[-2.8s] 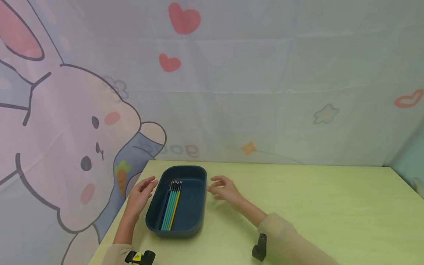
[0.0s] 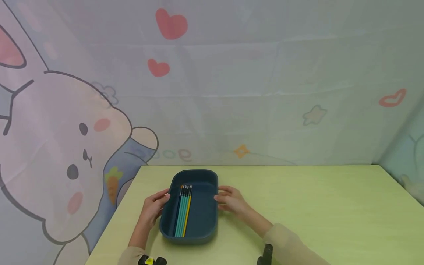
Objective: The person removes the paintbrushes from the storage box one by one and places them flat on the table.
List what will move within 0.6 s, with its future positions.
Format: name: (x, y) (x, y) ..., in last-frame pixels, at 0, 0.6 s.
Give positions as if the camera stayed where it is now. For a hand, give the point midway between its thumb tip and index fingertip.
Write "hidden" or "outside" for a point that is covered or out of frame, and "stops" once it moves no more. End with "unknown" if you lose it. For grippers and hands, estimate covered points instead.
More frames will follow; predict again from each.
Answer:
dark blue storage box: (190, 206) (200, 207)
right hand: (214, 189) (223, 190)

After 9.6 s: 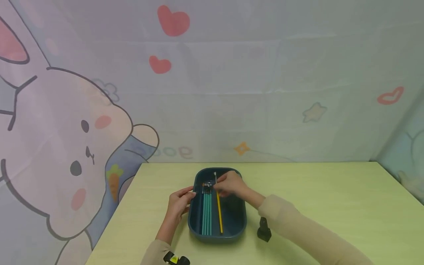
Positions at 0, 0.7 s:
yellow paintbrush: (219, 205) (227, 200)
right hand: (214, 182) (222, 177)

